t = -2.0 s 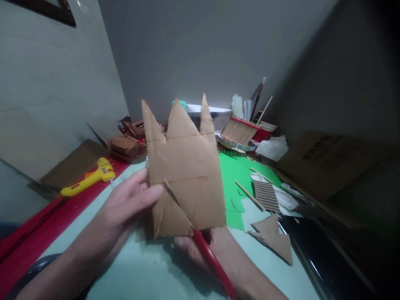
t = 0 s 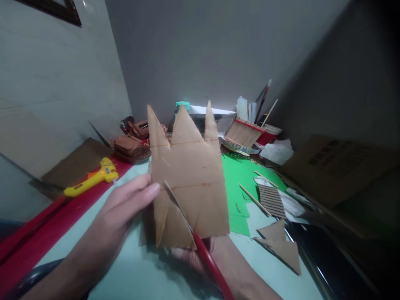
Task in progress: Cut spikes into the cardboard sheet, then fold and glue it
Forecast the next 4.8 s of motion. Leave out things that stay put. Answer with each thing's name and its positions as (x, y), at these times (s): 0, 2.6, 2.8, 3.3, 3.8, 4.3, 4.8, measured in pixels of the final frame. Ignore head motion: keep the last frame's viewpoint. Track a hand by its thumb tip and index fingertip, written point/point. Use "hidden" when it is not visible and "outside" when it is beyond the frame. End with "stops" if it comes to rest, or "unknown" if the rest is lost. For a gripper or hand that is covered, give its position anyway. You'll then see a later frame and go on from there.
spiked cardboard sheet: (189, 173) (197, 182) (149, 144) (155, 155) (169, 169) (170, 168) (110, 132)
red-handled scissors: (196, 237) (204, 244) (189, 238) (247, 206) (240, 210) (241, 216) (239, 212)
left hand: (165, 189)/(174, 180) (181, 200)/(184, 193) (147, 170)/(149, 170) (166, 189)/(166, 181) (173, 194)/(173, 200) (169, 188)/(160, 198) (133, 175)/(126, 171)
right hand: (166, 249)/(162, 221) (180, 237)/(180, 241) (173, 268)/(192, 273) (216, 219)/(208, 199) (205, 219)/(198, 201) (199, 223)/(200, 202) (206, 215)/(210, 209)

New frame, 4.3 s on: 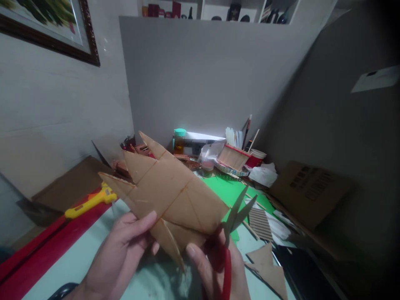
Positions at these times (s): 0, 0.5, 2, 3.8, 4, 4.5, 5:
spiked cardboard sheet: (166, 192) (119, 162) (154, 191) (131, 181) (142, 185) stops
red-handled scissors: (225, 237) (225, 233) (260, 252) (191, 259) (188, 265) stops
triangular cardboard offcut: (186, 238) (194, 235) (250, 276) (238, 275) stops
left hand: (163, 210)/(156, 219) (133, 198)/(129, 195) (147, 211)/(139, 200) (148, 211)/(142, 207) (161, 218)/(151, 207) (161, 217)/(156, 216) (164, 217)/(160, 212)
right hand: (188, 243)/(191, 224) (195, 236)/(201, 230) (248, 271)/(262, 271) (188, 289)/(185, 283) (178, 282)/(181, 286) (178, 290)/(181, 289) (168, 295)/(181, 290)

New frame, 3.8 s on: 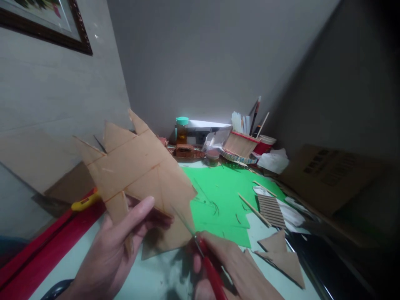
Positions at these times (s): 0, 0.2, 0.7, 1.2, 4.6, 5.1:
spiked cardboard sheet: (132, 171) (144, 174) (146, 175) (144, 173) (142, 182) (145, 181)
left hand: (154, 201)/(147, 198) (167, 209)/(157, 197) (168, 207)/(162, 207) (171, 207)/(166, 203) (164, 201)/(152, 181) unknown
right hand: (200, 278)/(197, 273) (190, 272)/(193, 275) (190, 279)/(193, 279) (180, 284)/(193, 279) (184, 262)/(191, 259) (185, 257)/(189, 261)

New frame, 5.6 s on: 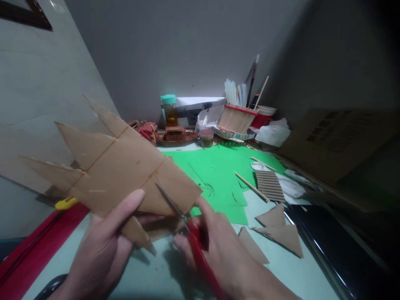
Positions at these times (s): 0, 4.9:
spiked cardboard sheet: (122, 172) (114, 175)
red-handled scissors: (191, 229) (187, 250)
left hand: (148, 194)/(139, 181) (141, 202)/(116, 175)
right hand: (178, 242)/(181, 224) (164, 275)/(164, 281)

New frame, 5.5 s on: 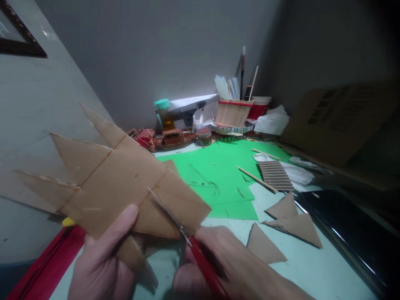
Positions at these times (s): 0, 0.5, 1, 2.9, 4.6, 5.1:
spiked cardboard sheet: (119, 185) (113, 186) (111, 187) (127, 194) hidden hidden
red-handled scissors: (193, 246) (194, 243) (194, 245) (201, 245) (202, 244) (200, 238)
left hand: (139, 202)/(119, 182) (145, 204)/(124, 186) (144, 217)/(128, 209) (154, 246)/(148, 232) unknown
right hand: (172, 289)/(195, 274) (174, 264)/(203, 266) (183, 254)/(205, 268) (166, 270)/(155, 219) (163, 266)/(152, 205) unknown

